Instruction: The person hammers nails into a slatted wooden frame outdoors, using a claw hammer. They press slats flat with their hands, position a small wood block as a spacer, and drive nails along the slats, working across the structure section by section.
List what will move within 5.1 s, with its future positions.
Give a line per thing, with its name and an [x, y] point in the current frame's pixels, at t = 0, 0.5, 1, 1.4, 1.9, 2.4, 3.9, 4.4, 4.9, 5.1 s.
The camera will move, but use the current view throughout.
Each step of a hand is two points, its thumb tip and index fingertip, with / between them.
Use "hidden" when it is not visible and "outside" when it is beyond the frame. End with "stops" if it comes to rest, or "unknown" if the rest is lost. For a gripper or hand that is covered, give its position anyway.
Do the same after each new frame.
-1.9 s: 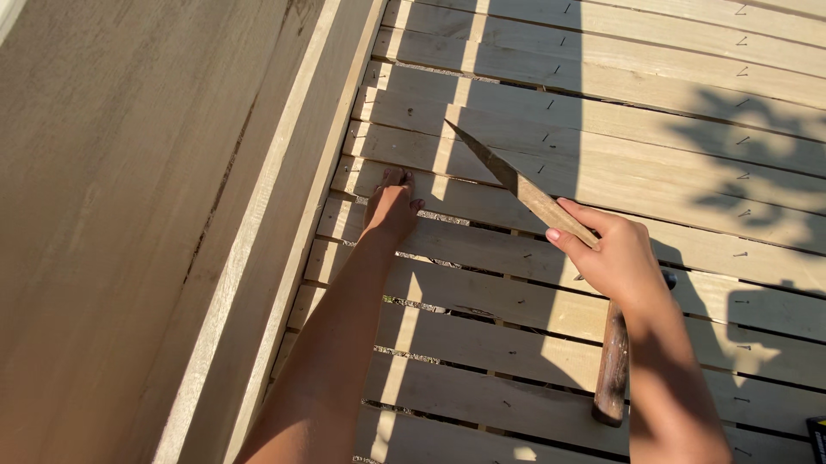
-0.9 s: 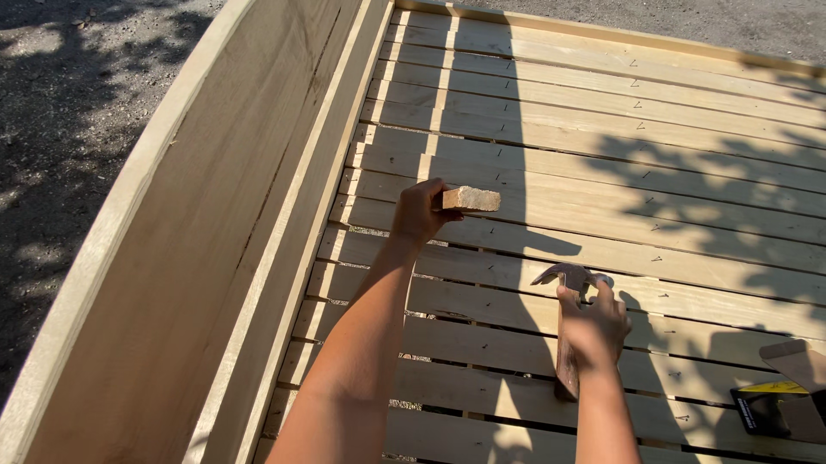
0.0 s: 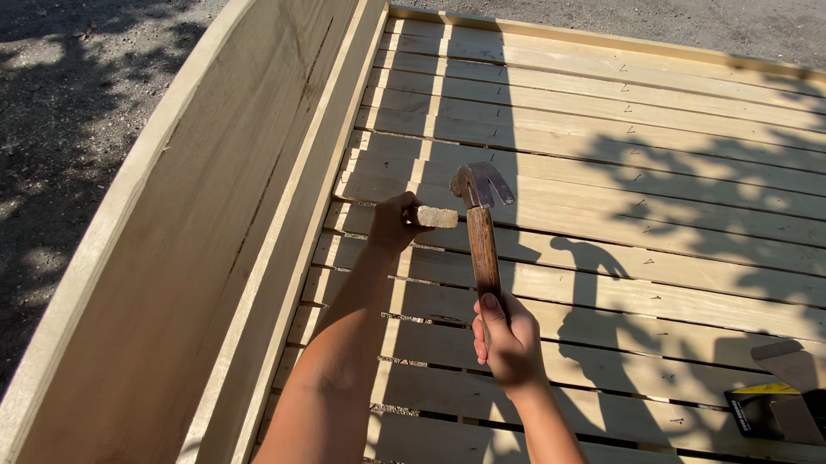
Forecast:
wooden wedge block: [431, 217] [426, 205] [424, 177] [427, 164] [434, 169] [436, 191] [419, 227] [415, 241] [413, 246] [400, 236]
claw hammer: [484, 251] [545, 246] [556, 270] stops
left hand: [432, 221]/[421, 208] [429, 219]/[419, 201] [428, 192]/[417, 172] [431, 179]/[418, 163] [433, 187]/[416, 174] [430, 204]/[412, 188] [414, 229]/[406, 210] [419, 243]/[407, 224] [419, 249]/[405, 227] [414, 236]/[403, 221]
right hand: [489, 294]/[475, 311] [541, 276]/[553, 293] [460, 274]/[476, 251] [404, 261]/[425, 234] [404, 249]/[434, 220] [415, 250]/[436, 216] [413, 262]/[439, 229] [413, 271]/[437, 237] [408, 280]/[435, 243] [403, 271]/[435, 238]

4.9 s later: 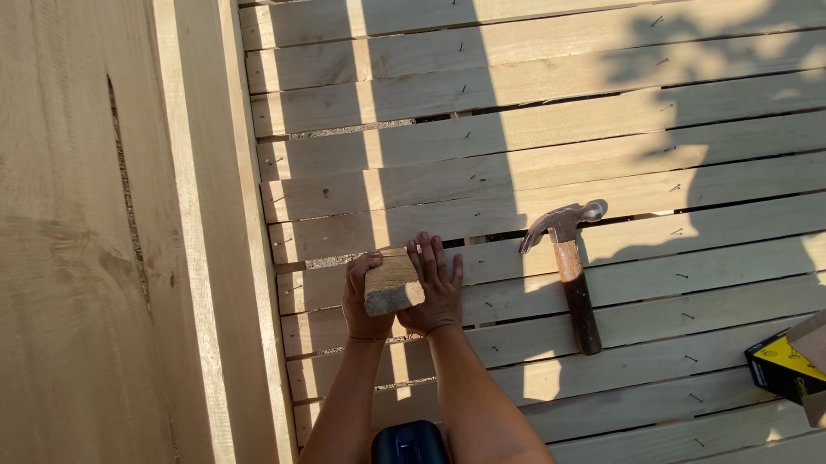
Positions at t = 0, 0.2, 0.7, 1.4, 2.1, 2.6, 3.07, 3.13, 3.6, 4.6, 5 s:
wooden wedge block: [392, 280] [374, 278] [378, 267] [388, 254] [397, 247] [409, 231] [414, 221] [412, 219] [428, 213] [425, 223] [421, 171]
claw hammer: [572, 273] [572, 273] [572, 273] [572, 273] [537, 264] [414, 345] [324, 284] [322, 280] [338, 274] [341, 271] [482, 309]
left hand: [401, 275]/[376, 260] [390, 269]/[371, 257] [385, 260]/[366, 246] [387, 253]/[372, 240] [395, 245]/[375, 235] [406, 246]/[382, 233] [400, 235]/[383, 226] [400, 234]/[382, 224] [400, 228]/[390, 219] [405, 236]/[400, 224] [421, 203]/[397, 189]
right hand: [395, 294]/[415, 242] [388, 291]/[414, 240] [391, 282]/[412, 234] [391, 275]/[413, 225] [527, 287]/[553, 282] [421, 365]/[431, 348] [347, 318]/[353, 300] [346, 315]/[353, 297] [338, 306]/[346, 290] [377, 315]/[383, 299] [485, 328]/[500, 320]

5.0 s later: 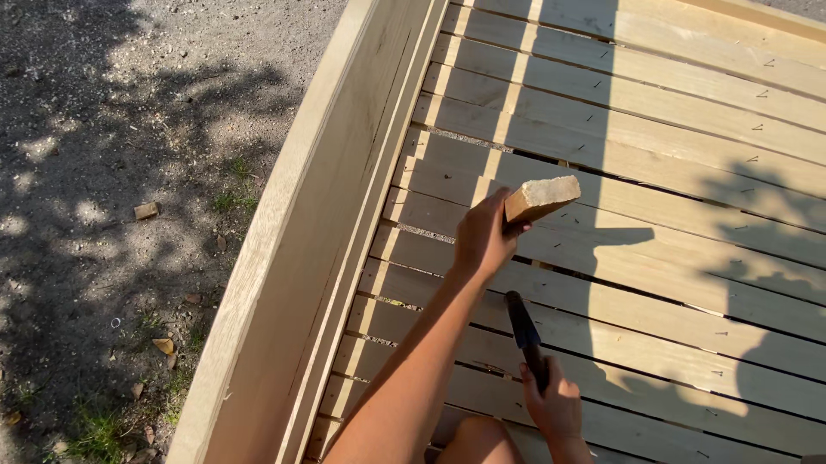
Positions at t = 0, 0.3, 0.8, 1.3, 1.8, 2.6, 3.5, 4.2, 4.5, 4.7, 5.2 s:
wooden wedge block: [536, 202] [464, 187] [489, 188] [513, 193] [509, 204] [506, 209] [531, 205] [539, 202] [541, 203] [541, 207] [533, 218]
claw hammer: [528, 342] [571, 319] [584, 302] [659, 262] [595, 252] [582, 262] [416, 218] [424, 215] [420, 216] [404, 220] [487, 312]
left hand: [524, 226]/[510, 209] [482, 202]/[472, 183] [498, 211]/[493, 187] [508, 210]/[502, 181] [509, 216]/[498, 191] [506, 220]/[495, 198] [512, 215]/[511, 199] [516, 212]/[517, 193] [516, 215]/[516, 199] [515, 214]/[516, 204] [510, 222]/[521, 200]
right hand: [522, 362]/[536, 362] [551, 331]/[556, 341] [561, 314]/[553, 322] [592, 292]/[592, 289] [585, 274]/[581, 293] [567, 292]/[570, 288] [422, 255]/[428, 263] [424, 248]/[432, 255] [419, 245]/[425, 251] [419, 246]/[425, 252] [481, 330]/[487, 348]

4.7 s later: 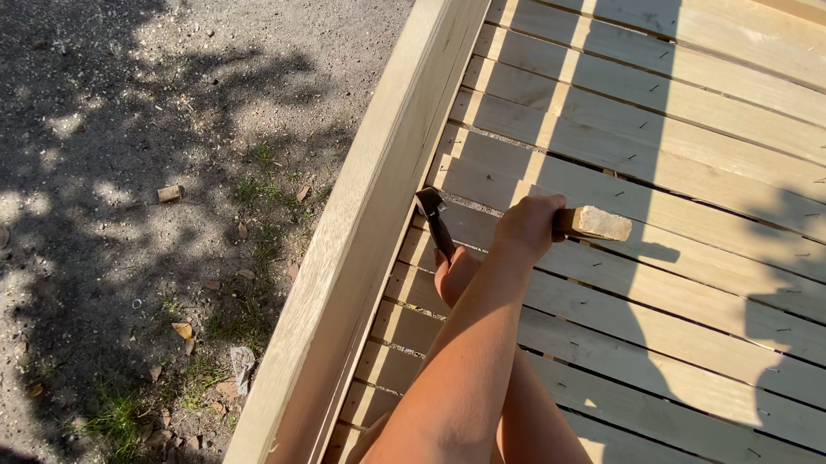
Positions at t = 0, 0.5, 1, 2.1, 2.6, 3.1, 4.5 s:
wooden wedge block: [587, 223] [583, 238] [509, 181] [501, 225] [526, 173] [525, 164] [526, 180]
claw hammer: [438, 228] [516, 330] [565, 332] [546, 333] [543, 299] [516, 306] [513, 307]
left hand: [558, 228]/[559, 218] [556, 240]/[571, 218] [520, 195]/[516, 172] [500, 221]/[510, 205] [519, 187]/[524, 157] [514, 178]/[518, 150] [517, 194]/[513, 174]
right hand: [449, 254]/[455, 261] [510, 347]/[514, 366] [561, 343]/[548, 360] [528, 344]/[529, 349] [528, 314]/[542, 320] [515, 326]/[536, 307] [513, 327]/[536, 313]

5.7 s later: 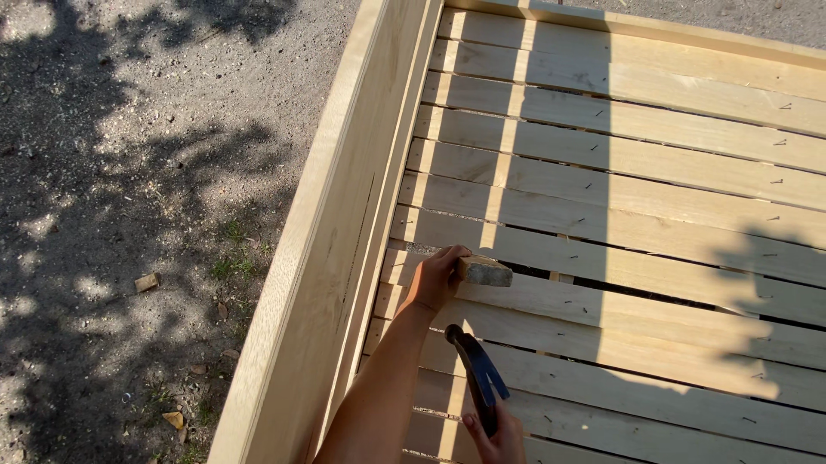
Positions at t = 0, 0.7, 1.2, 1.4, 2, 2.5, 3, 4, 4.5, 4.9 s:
wooden wedge block: [484, 272] [486, 274] [482, 281] [483, 281] [484, 281] [486, 279] [487, 279] [442, 270] [468, 303] [462, 329]
claw hammer: [481, 384] [468, 213] [458, 201] [458, 206] [445, 209] [456, 209] [445, 217] [536, 311] [563, 450] [519, 405]
left hand: [459, 273]/[466, 254] [459, 271]/[467, 253] [456, 275]/[464, 256] [457, 277]/[465, 257] [457, 275]/[465, 256] [458, 275]/[465, 255] [461, 271]/[466, 253] [452, 287]/[443, 264] [464, 305]/[461, 293] [461, 319]/[461, 302]
right hand: [468, 411]/[481, 388] [475, 224]/[492, 229] [467, 216]/[483, 219] [464, 223]/[470, 216] [457, 224]/[473, 223] [456, 221]/[464, 217] [449, 225]/[467, 221] [541, 312]/[531, 342] [536, 445]/[544, 418] [524, 445]/[528, 422]

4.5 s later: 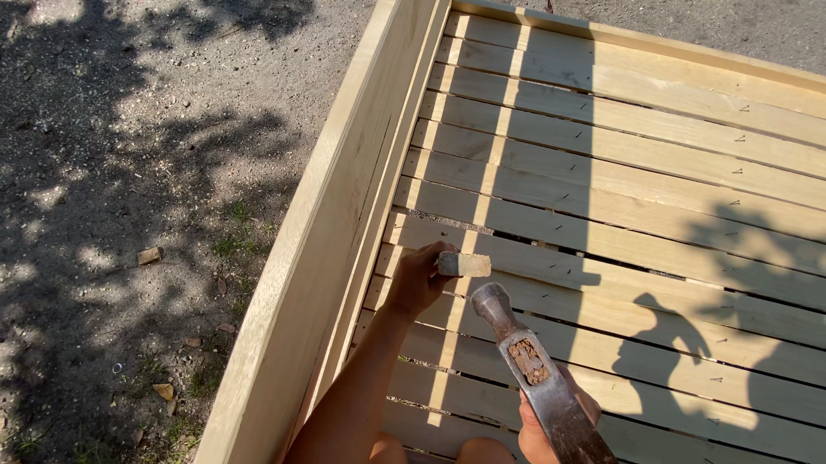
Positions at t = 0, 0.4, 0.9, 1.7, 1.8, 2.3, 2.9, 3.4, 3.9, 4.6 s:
wooden wedge block: [461, 266] [454, 290] [451, 299] [448, 260] [449, 259] [454, 262] [445, 272] [460, 262] [462, 266] [465, 270]
claw hammer: [542, 387] [504, 350] [508, 420] [511, 276] [488, 272] [491, 276] [491, 318] [468, 343] [500, 229] [457, 210]
left hand: [457, 267]/[455, 256] [454, 283]/[455, 265] [441, 296]/[442, 286] [448, 265]/[440, 248] [448, 260]/[441, 244] [446, 263]/[440, 248] [439, 268]/[438, 251] [449, 263]/[444, 246] [445, 265]/[444, 247] [442, 267]/[443, 246]
right hand: [518, 381]/[526, 363] [507, 382]/[511, 367] [510, 420]/[517, 398] [498, 290]/[508, 298] [481, 284]/[494, 294] [482, 286]/[492, 300] [477, 323]/[478, 337] [457, 356]/[457, 369] [496, 245]/[499, 257] [448, 224]/[448, 216]

